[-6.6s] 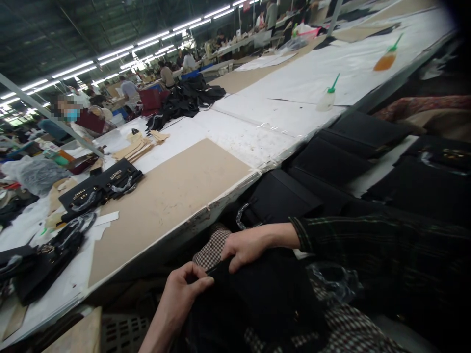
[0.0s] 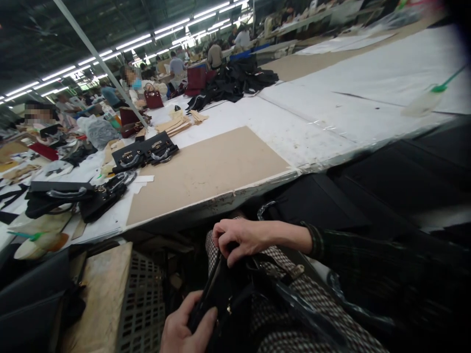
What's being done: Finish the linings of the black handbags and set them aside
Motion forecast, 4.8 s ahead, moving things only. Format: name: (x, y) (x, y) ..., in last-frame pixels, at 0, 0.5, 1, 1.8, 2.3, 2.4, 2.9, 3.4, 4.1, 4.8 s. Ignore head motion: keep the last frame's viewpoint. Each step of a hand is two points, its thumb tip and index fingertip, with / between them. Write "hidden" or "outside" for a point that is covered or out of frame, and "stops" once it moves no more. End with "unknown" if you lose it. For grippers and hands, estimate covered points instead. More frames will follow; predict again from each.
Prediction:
black handbag with gold clasp: (230, 302) (216, 309) (219, 302) (225, 305) (227, 296) (227, 294) (228, 291) (231, 292) (232, 295) (258, 277)
left hand: (213, 305)/(209, 300) (193, 307)/(188, 308) (194, 302)/(192, 294) (200, 293)/(200, 305) (206, 273)/(205, 290) (205, 273)/(203, 291) (205, 276)/(203, 293) (223, 251)/(223, 260) (233, 256)/(228, 253) (228, 266)/(235, 247)
right hand: (231, 269)/(229, 258) (212, 260)/(219, 255) (214, 254)/(218, 252) (220, 253)/(224, 252) (222, 254)/(226, 253) (225, 254)/(228, 253) (227, 246)/(229, 245) (230, 247)/(226, 241) (246, 283)/(239, 242) (289, 265)/(271, 242)

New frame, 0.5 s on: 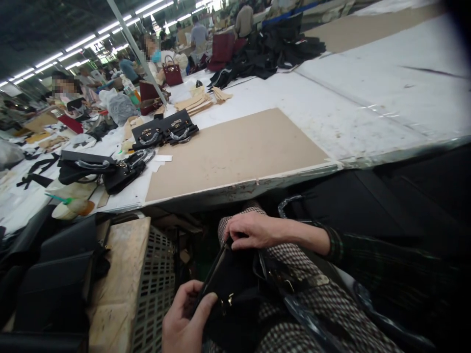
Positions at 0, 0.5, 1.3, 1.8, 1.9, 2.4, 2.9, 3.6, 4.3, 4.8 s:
black handbag with gold clasp: (237, 297) (240, 291) (246, 294) (248, 287) (248, 285) (249, 281) (254, 284) (255, 288) (288, 275) (301, 272)
left hand: (213, 291)/(206, 289) (214, 286)/(211, 277) (220, 278)/(219, 289) (227, 260)/(224, 276) (226, 260)/(221, 276) (226, 263)/(222, 278) (247, 241)/(245, 250) (257, 247)/(250, 243) (254, 258)/(261, 239) (270, 245)/(264, 250)
right hand: (233, 248)/(241, 245) (235, 243)/(239, 240) (243, 243)/(247, 242) (246, 244)/(249, 243) (248, 245)/(252, 244) (250, 236)/(253, 236) (254, 238)/(251, 231) (274, 279)/(268, 235) (329, 269)/(303, 240) (333, 266)/(310, 244)

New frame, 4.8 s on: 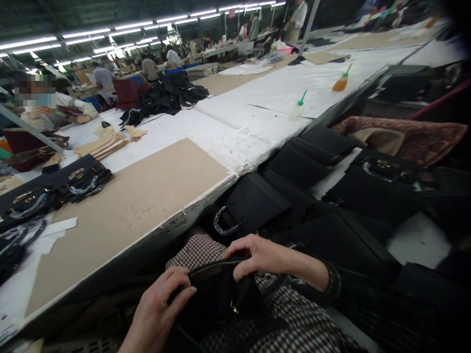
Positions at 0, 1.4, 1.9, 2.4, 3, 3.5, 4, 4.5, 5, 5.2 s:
black handbag with gold clasp: (221, 302) (220, 290) (221, 291) (226, 301) (218, 303) (236, 308) (233, 302) (233, 306) stops
left hand: (192, 288)/(190, 296) (190, 273)/(187, 288) (191, 269)/(186, 285) (193, 270)/(185, 289) (184, 280)/(180, 276) (200, 282)/(200, 284) (190, 297)/(193, 295) (186, 289)/(188, 304) (187, 294)/(180, 284) (184, 292)/(180, 289)
right hand: (236, 281)/(223, 264) (226, 261)/(220, 251) (227, 258)/(221, 252) (209, 276)/(217, 277) (202, 274)/(207, 281) (217, 283)/(222, 288) (212, 274)/(204, 280) (209, 286)/(194, 280) (196, 291)/(189, 280) (199, 284)/(188, 279)

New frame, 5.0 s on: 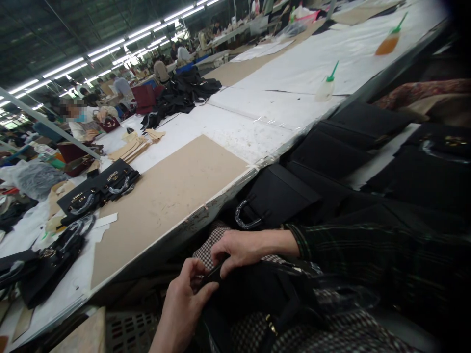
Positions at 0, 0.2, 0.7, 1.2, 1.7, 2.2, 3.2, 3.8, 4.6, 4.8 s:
black handbag with gold clasp: (259, 299) (260, 297) (255, 294) (256, 293) (257, 292) (257, 291) (251, 293) (234, 316) (233, 330) (227, 335)
left hand: (215, 282)/(208, 272) (212, 280)/(208, 277) (209, 274)/(208, 270) (210, 271)/(212, 275) (213, 267)/(209, 274) (214, 263)/(216, 264) (214, 284)/(197, 257) (209, 294)/(215, 282) (201, 308)/(204, 332) outside
right hand: (224, 280)/(216, 270) (226, 273)/(215, 268) (222, 266)/(221, 267) (224, 263)/(220, 264) (222, 262)/(219, 261) (221, 262)/(216, 264) (209, 269)/(212, 265) (221, 277)/(204, 284) (215, 281)/(214, 287) (214, 283)/(214, 287)

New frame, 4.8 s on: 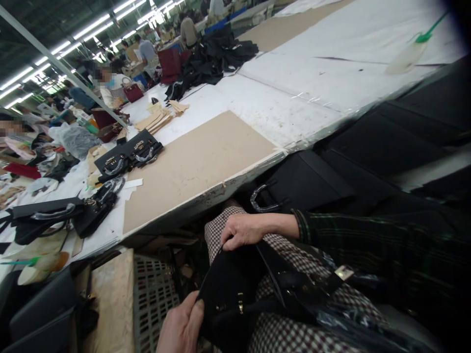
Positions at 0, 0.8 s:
black handbag with gold clasp: (235, 289) (250, 262)
left hand: (205, 293)/(212, 298) (200, 242)/(199, 240)
right hand: (229, 249)/(227, 252) (231, 226)/(228, 224)

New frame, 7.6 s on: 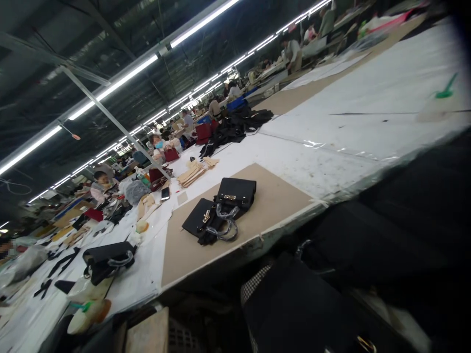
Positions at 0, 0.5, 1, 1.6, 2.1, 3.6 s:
black handbag with gold clasp: (309, 314) outside outside outside outside outside

